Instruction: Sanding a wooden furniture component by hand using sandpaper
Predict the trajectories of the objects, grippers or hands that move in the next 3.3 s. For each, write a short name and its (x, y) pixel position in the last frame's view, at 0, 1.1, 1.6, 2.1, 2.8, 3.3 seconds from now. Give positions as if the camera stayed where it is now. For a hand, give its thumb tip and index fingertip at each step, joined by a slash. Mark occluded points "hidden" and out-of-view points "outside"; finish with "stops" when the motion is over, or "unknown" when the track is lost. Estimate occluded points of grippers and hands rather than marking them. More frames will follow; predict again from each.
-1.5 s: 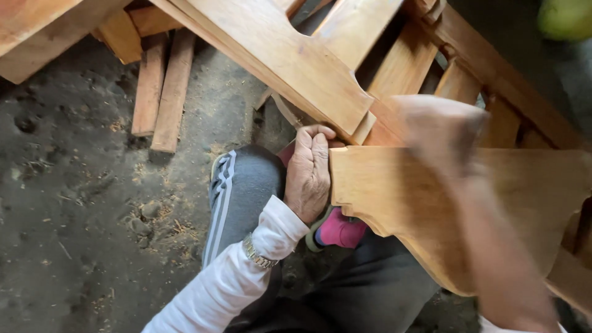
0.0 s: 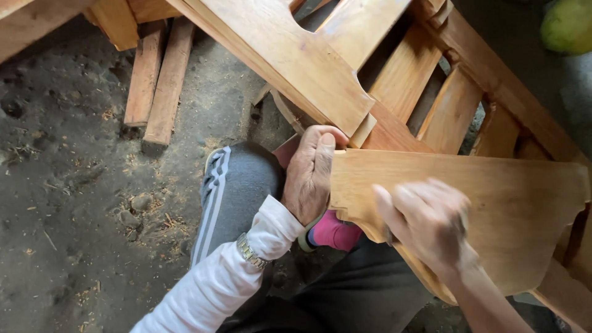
curved wooden panel with notched ends: (472, 213) (470, 216) (466, 211) (474, 217) (473, 221) (458, 217)
folded maroon sandpaper: (390, 236) (390, 238) (385, 240) (384, 245) (454, 229) (488, 221)
left hand: (326, 133)/(344, 137) (330, 134)/(349, 144) (327, 136)/(347, 151) (330, 134)/(349, 143) (330, 137)/(347, 145) (332, 138)/(348, 155)
right hand: (377, 183)/(407, 217) (380, 188)/(402, 220) (374, 186)/(403, 226) (373, 192)/(398, 228) (330, 167)/(343, 185) (508, 182)/(498, 211)

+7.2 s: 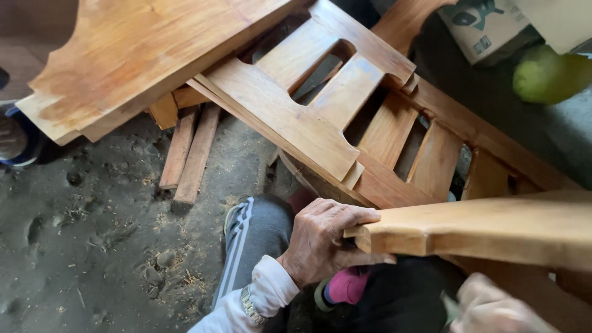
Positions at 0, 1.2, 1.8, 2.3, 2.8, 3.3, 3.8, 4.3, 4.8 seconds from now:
curved wooden panel with notched ends: (490, 229) (478, 191) stops
folded maroon sandpaper: (450, 310) hidden hidden (334, 149) (365, 149) (360, 179) (344, 201) (329, 202) (316, 203)
left hand: (387, 262)/(376, 219) (407, 203)/(405, 161) unknown
right hand: (410, 328)/outside (375, 92)/(376, 106) unknown

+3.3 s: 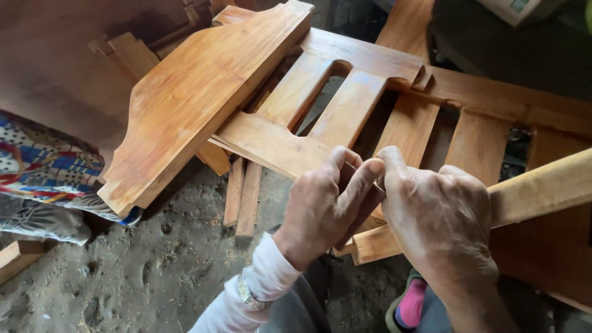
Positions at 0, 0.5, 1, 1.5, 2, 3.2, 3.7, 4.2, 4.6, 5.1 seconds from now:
folded maroon sandpaper: (365, 208) (358, 231) (348, 233) (339, 234) (331, 236) hidden hidden hidden (353, 225) (357, 218)
left hand: (378, 170)/(360, 175) (368, 189)/(372, 191) (362, 194)/(351, 188) (339, 216)/(336, 204) (336, 218)/(320, 215) (391, 215)/(371, 185) (393, 210)/(381, 196) (388, 206)/(387, 189) (360, 212)/(343, 186) (358, 201)/(345, 170)
right hand: (397, 173)/(394, 179) (388, 163)/(392, 175) (376, 155)/(391, 178) (375, 154)/(385, 174) (381, 149)/(383, 157) (394, 168)/(392, 167) unknown

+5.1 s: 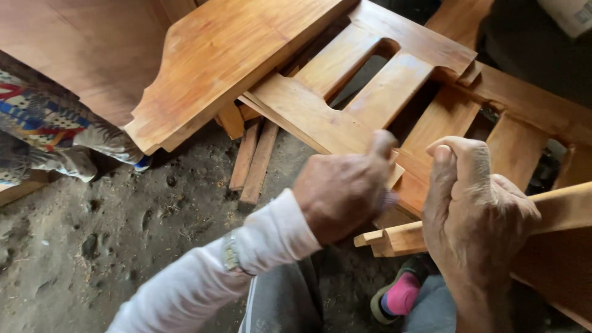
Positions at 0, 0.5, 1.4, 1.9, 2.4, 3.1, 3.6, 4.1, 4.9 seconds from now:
curved wooden panel with notched ends: (546, 211) (546, 211) (546, 211) (546, 211) (546, 211) (546, 211) outside outside (565, 207)
folded maroon sandpaper: (386, 199) (388, 209) (367, 212) (325, 208) (431, 199) (416, 156) (466, 151) (519, 170) (387, 219)
left hand: (390, 182)/(384, 150) (399, 198)/(384, 168) (381, 187)/(376, 170) (337, 187)/(337, 160) (467, 158)/(455, 95) (429, 261)/(426, 221) (418, 266)/(419, 225) (399, 284)/(388, 211) (402, 272)/(405, 239)
right hand: (445, 150)/(444, 150) (446, 152)/(442, 153) (450, 155)/(445, 159) (432, 157)/(433, 161) (474, 190)/(455, 214) (438, 172)/(450, 158) (483, 182)/(507, 182) (536, 200)/(557, 182) (399, 244)/(388, 230)

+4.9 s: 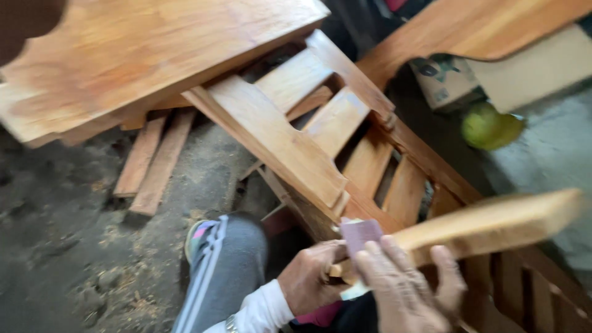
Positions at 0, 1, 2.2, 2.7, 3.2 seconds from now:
curved wooden panel with notched ends: (472, 231) (478, 229) (450, 201) (438, 176) (422, 177)
folded maroon sandpaper: (363, 240) (369, 252) (512, 285) (413, 247) (332, 246)
left hand: (359, 288)/(360, 257) (365, 290)/(363, 266) (369, 276)/(363, 254) (348, 246)/(340, 234) (333, 252)/(328, 245)
right hand: (376, 265)/(363, 252) (380, 281)/(364, 263) (520, 316)/(515, 287) (425, 273)/(438, 260) (365, 251)/(348, 233)

